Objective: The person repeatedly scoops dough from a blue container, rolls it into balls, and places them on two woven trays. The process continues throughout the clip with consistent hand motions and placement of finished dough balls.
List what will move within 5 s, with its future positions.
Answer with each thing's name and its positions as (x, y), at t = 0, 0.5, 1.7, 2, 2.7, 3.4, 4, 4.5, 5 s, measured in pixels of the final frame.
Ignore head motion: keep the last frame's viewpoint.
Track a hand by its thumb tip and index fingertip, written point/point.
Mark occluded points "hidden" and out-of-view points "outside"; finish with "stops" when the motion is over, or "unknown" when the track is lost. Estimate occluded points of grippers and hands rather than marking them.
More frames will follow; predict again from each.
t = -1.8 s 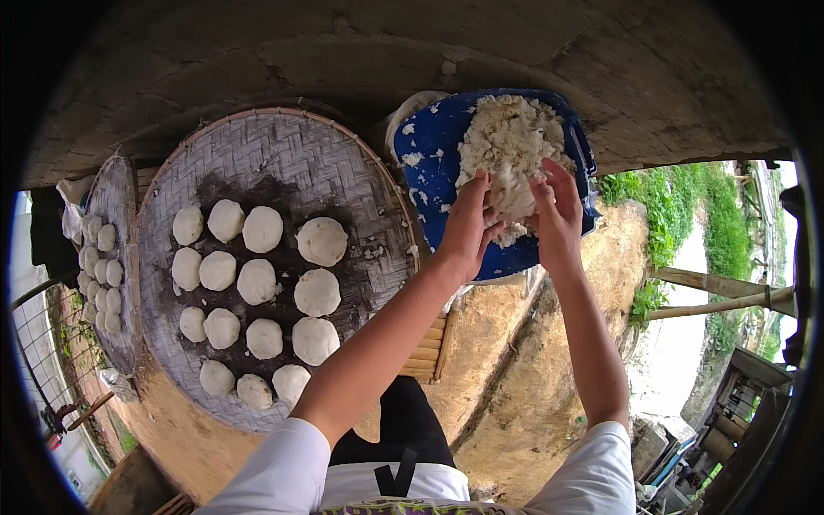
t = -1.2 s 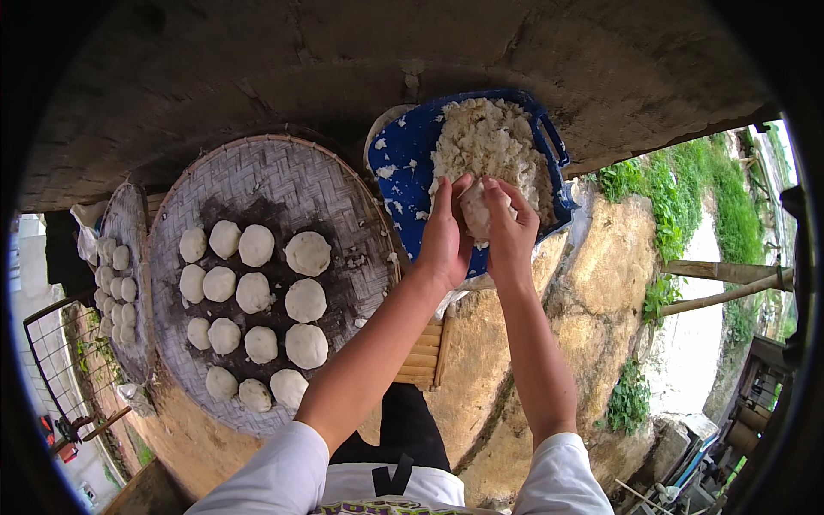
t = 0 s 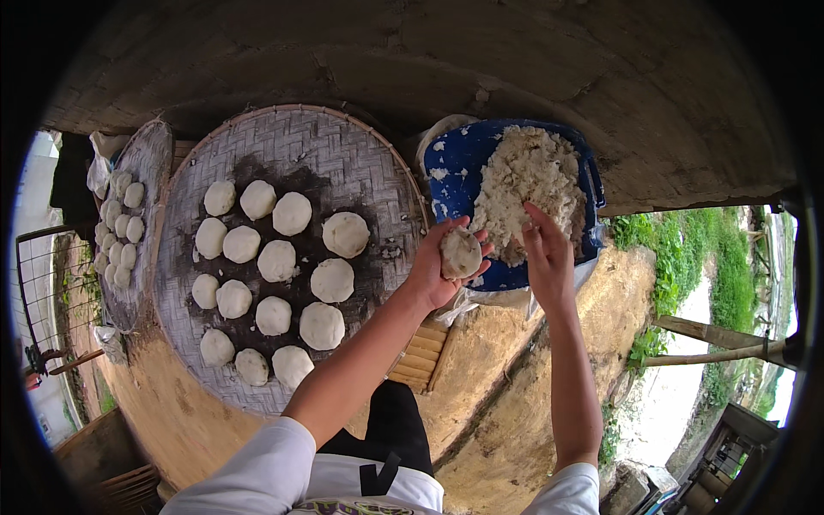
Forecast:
white dough ball: (460, 252) (428, 387) (86, 385) (82, 356) (61, 342) (64, 326) (57, 330) (62, 337) (65, 339)
left hand: (447, 219)/(467, 220) (416, 325)/(454, 343) (79, 359)/(87, 344) (77, 328)/(87, 323) (62, 313)/(70, 320) (61, 295)/(75, 297) (59, 300)/(66, 304) (64, 302)/(69, 312) (71, 303)/(77, 312)
right hand: (515, 234)/(521, 208) (437, 364)/(443, 339) (78, 371)/(81, 359) (78, 340)/(82, 332) (65, 330)/(68, 322) (64, 314)/(69, 305) (58, 318)/(60, 314) (61, 319)/(65, 318) (61, 324)/(65, 316)

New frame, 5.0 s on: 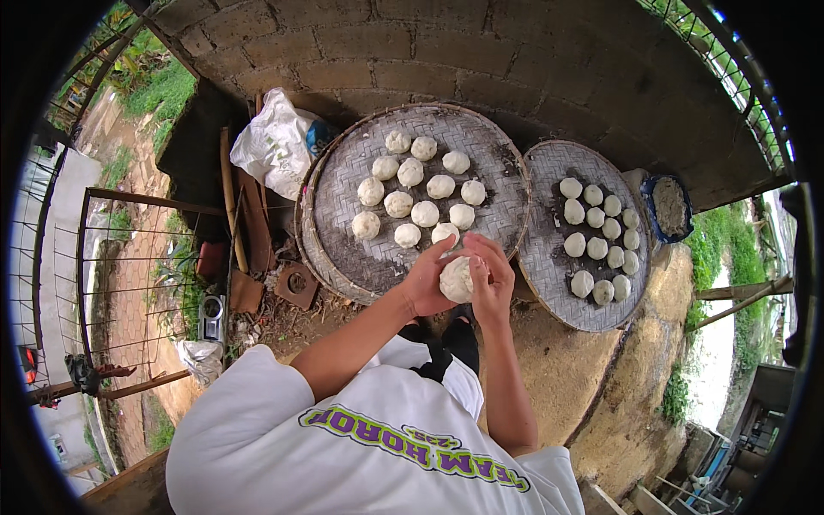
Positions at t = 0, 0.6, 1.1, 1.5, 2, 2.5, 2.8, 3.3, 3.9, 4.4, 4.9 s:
white dough ball: (460, 279) (433, 277) (433, 276) (438, 264) stops
white dough ball: (407, 236) (407, 236) (407, 236) (407, 236) (410, 239) (410, 254) stops
left hand: (449, 237)/(475, 247) (424, 239)/(450, 245) (422, 264)/(428, 269) (421, 260)/(417, 260) (419, 254)/(411, 227) (415, 270)/(412, 243) (414, 270)/(411, 241) (413, 267)/(406, 239) (462, 306)/(465, 285) (531, 314)/(525, 307) (645, 233)/(644, 230)
right hand: (475, 253)/(464, 247) (451, 268)/(450, 253) (432, 267)/(441, 266) (431, 264)/(450, 257) (424, 274)/(447, 252) (425, 274)/(445, 252) (427, 274)/(447, 253) (426, 276)/(451, 254) (514, 351)/(523, 343) (629, 326)/(628, 323) (661, 225)/(668, 221)

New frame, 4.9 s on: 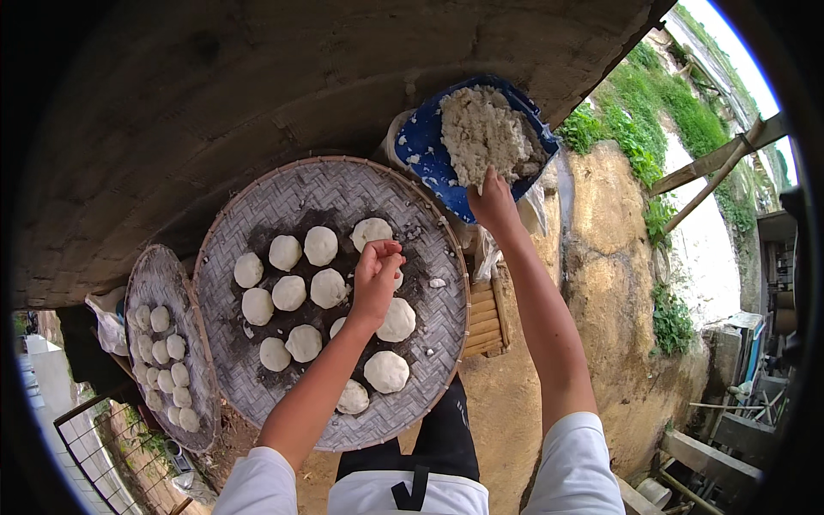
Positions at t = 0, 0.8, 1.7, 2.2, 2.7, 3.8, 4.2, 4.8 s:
white dough ball: hidden hidden hidden (466, 191) (482, 159) (493, 157) (507, 151) (441, 195)
left hand: (394, 256)/(395, 248) (444, 185)/(438, 176) (472, 195)/(462, 188) (459, 191)/(457, 190) (464, 151)/(482, 149) (451, 142)/(462, 141) (472, 139)/(480, 137) (417, 182)/(432, 178)
right hand: (472, 188)/(489, 169) (465, 197)/(466, 180) (487, 187)/(499, 191) (472, 208)/(480, 188) (478, 168)/(487, 143) (514, 134)/(506, 134) (520, 133)/(514, 134) (482, 190)/(477, 177)

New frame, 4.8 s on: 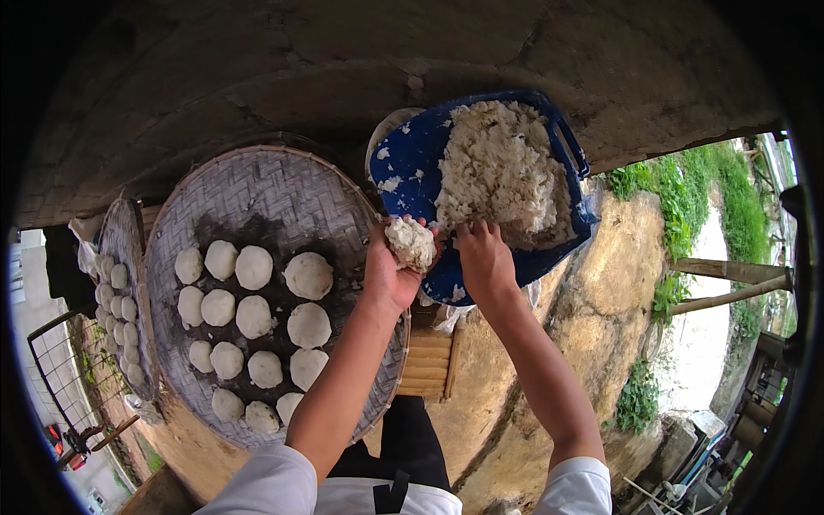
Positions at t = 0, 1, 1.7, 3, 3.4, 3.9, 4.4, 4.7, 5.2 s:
white dough ball: hidden hidden hidden (125, 371) (125, 371) (125, 371) (125, 371) (126, 358) (135, 348)
white dough ball: (411, 243) (424, 240) (445, 237) (186, 491) (143, 473) (113, 430) (116, 382) hidden hidden
left hand: (385, 217)/(407, 217) (405, 213)/(425, 211) (422, 213)/(437, 201) (143, 475)/(150, 458) (119, 464)/(123, 451) (88, 410)/(94, 396) (106, 371)/(113, 366) (120, 356)/(126, 357) (125, 347)/(129, 349)
right hand: (470, 247)/(471, 227) (508, 222)/(516, 204) (473, 214)/(459, 202) (178, 508)/(162, 481) (133, 484)/(129, 464) (102, 427)/(97, 413) (111, 379)/(117, 368) (118, 366)/(120, 349) (126, 354)/(129, 338)

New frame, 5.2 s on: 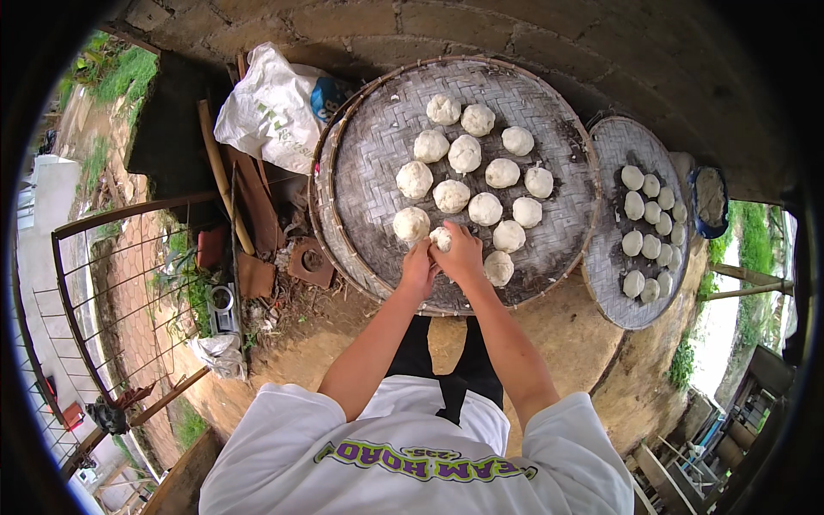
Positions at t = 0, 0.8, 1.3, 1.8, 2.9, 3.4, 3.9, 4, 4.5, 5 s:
white dough ball: (442, 239) (431, 235) (457, 247) stops
white dough ball: hidden (406, 225) (439, 225) stops
round woven bamboo tray: (636, 221) (636, 221) (636, 221) (636, 221) (630, 233) (633, 240) (633, 237) (632, 237) (628, 237) (612, 234)
round woven bamboo tray: (457, 184) (457, 184) (457, 184) (457, 184) (483, 181) (484, 179) (485, 170) (485, 170) (494, 170) (524, 176)
left hand: (425, 236)/(435, 239) (415, 242)/(410, 206) (481, 291)/(477, 271) (518, 284)/(501, 287) (509, 275)/(513, 269) (502, 269)/(503, 262) (497, 255)/(498, 250) (496, 254)/(497, 249) (502, 244)/(502, 241) (548, 232)/(535, 235)
right hand: (432, 246)/(446, 223) (433, 254)/(437, 221) (541, 327)/(544, 317) (655, 328)/(652, 326) (677, 285)/(673, 284) (672, 301)/(667, 299) (672, 305)/(669, 304) (671, 305)/(668, 304) (669, 305)/(664, 305) (667, 297)/(661, 304)

